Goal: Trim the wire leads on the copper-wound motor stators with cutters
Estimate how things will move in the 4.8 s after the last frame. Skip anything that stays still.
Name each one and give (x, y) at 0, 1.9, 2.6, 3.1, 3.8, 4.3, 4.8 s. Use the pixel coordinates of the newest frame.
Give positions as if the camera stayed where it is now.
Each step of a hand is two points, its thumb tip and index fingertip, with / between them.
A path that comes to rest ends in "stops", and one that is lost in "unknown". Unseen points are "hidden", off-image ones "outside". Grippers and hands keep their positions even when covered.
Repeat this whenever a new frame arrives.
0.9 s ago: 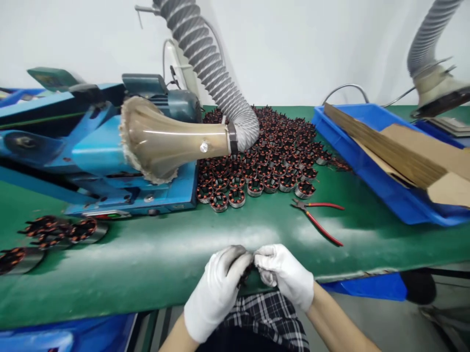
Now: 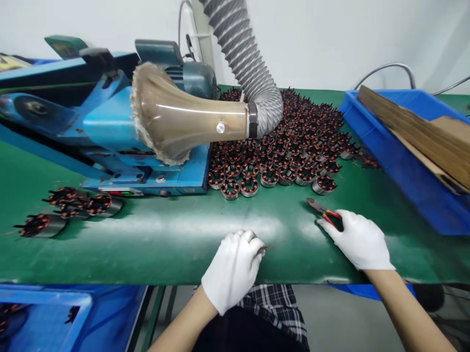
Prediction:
red-handled wire cutters: (325, 213) (395, 205) (337, 212) (337, 214) stops
copper-wound motor stator: (253, 253) (238, 228) hidden hidden (265, 177) stops
copper-wound motor stator: (104, 205) (104, 205) (104, 205) (104, 205) (248, 243) (245, 240) (243, 242)
left hand: (261, 251)/(265, 253) (239, 245)/(242, 228) (289, 202)/(284, 184) (198, 246)/(187, 222) (243, 256)/(234, 220) (252, 257)/(239, 228) (246, 251)/(241, 230)
right hand: (320, 220)/(334, 211) (387, 195)/(381, 196) (327, 210)/(336, 206) unknown

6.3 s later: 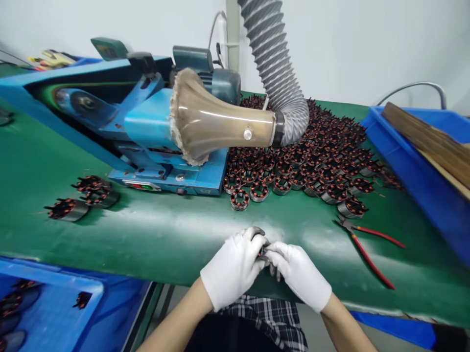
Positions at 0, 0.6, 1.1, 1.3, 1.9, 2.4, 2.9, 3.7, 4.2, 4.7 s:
red-handled wire cutters: (357, 236) (357, 236) (357, 236) (357, 236) (357, 236) (357, 236) (357, 236) (357, 236) (357, 236) (343, 245)
copper-wound motor stator: (261, 252) (261, 247) (263, 246) (265, 248) (257, 262) (264, 279) (263, 274) (265, 269) (257, 264) (268, 256)
left hand: (262, 258)/(268, 249) (266, 256)/(270, 255) (266, 254)/(269, 255) (265, 256)/(270, 254) (258, 274)/(260, 240) (257, 295)/(275, 288) (262, 289)/(269, 262) (248, 267)/(267, 250) (265, 282)/(268, 249) (273, 257)/(273, 263)
right hand: (269, 251)/(269, 266) (304, 234)/(299, 236) (302, 250)/(298, 243) (279, 256)/(271, 257) (293, 257)/(272, 257) (281, 260)/(280, 276) (282, 263)/(276, 258) (271, 254)/(277, 269) (351, 248)/(339, 247) (340, 247)/(352, 246)

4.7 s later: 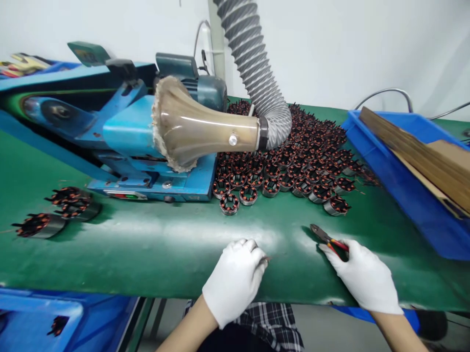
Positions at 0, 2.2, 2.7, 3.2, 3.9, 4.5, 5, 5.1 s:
red-handled wire cutters: (330, 242) (345, 232) (346, 233) stops
copper-wound motor stator: (256, 260) (286, 198) stops
copper-wound motor stator: (40, 226) (40, 226) (40, 226) (36, 224) (256, 260) (260, 257) stops
left hand: (263, 260)/(264, 266) (289, 243)/(291, 221) (264, 255)/(266, 238) (42, 217)/(31, 220) (252, 271)/(252, 246) (268, 268)/(258, 246) (261, 266)/(260, 240) (264, 269)/(260, 241)
right hand: (327, 245)/(339, 243) (338, 234)/(344, 230) unknown

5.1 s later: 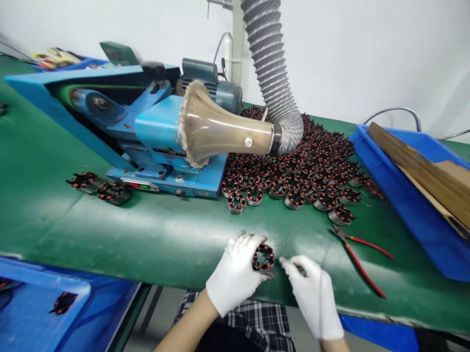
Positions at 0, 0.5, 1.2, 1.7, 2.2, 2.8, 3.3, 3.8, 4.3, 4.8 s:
copper-wound motor stator: (263, 258) (266, 261) (271, 263) (270, 267) (269, 263) (265, 258) (265, 256) (261, 262) (265, 280) (266, 275)
left hand: (266, 270)/(264, 241) (271, 273)/(267, 248) (277, 277)/(285, 238) (278, 291)/(285, 239) (276, 267)/(277, 265) (274, 265)/(277, 266) (272, 269)/(278, 262) (274, 279)/(273, 247) (269, 302)/(295, 297) (276, 299)/(291, 272)
right hand: (285, 258)/(290, 273) (289, 260)/(274, 255) (283, 271)/(271, 247) (276, 271)/(268, 252) (281, 263)/(286, 279) (302, 261)/(296, 263) (285, 265)/(277, 266) (302, 266)/(282, 261) (298, 268)/(291, 277) (299, 271)/(294, 280)

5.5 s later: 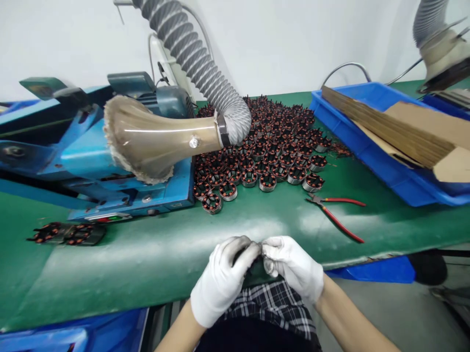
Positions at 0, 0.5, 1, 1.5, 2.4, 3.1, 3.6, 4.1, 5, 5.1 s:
red-handled wire cutters: (327, 206) (327, 206) (329, 214) (288, 274) (321, 227) (313, 207) stops
copper-wound motor stator: (253, 258) (245, 257) (257, 256) (259, 257) (240, 190) stops
copper-wound motor stator: (85, 234) (85, 234) (85, 234) (85, 234) (85, 234) (85, 234) (85, 234) (191, 249) (241, 252) (241, 253)
left hand: (237, 260)/(256, 245) (250, 274)/(250, 238) (263, 251)/(266, 254) (261, 254)/(265, 255) (217, 279)/(224, 269) (271, 220)/(265, 203) (168, 246)/(162, 233) (186, 260)/(183, 248) (244, 264)/(232, 237) (240, 261)/(235, 234)
right hand: (261, 245)/(264, 260) (308, 224)/(301, 225) (323, 220)/(331, 215) (287, 291)/(278, 279) (318, 213)/(307, 207) (302, 208)/(315, 205) unknown

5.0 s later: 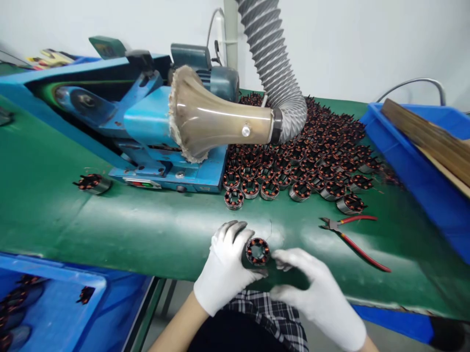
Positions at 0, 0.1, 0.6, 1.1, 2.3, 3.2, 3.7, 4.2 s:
copper-wound motor stator: (257, 252) (258, 253) (261, 252) (271, 256) (268, 250) (265, 270) (270, 266) (264, 275)
left hand: (261, 266)/(255, 236) (257, 261)/(259, 233) (275, 286)/(266, 227) (274, 263)/(278, 250) (273, 258)/(278, 258) (267, 273)/(277, 248) (272, 282)/(280, 248) (270, 284)/(285, 269)
right hand: (275, 277)/(276, 257) (265, 278)/(261, 267) (280, 262)/(269, 237) (280, 256)/(277, 266) (291, 262)/(282, 259) (291, 261)/(295, 278) (296, 264)/(294, 271) (293, 259)/(291, 275)

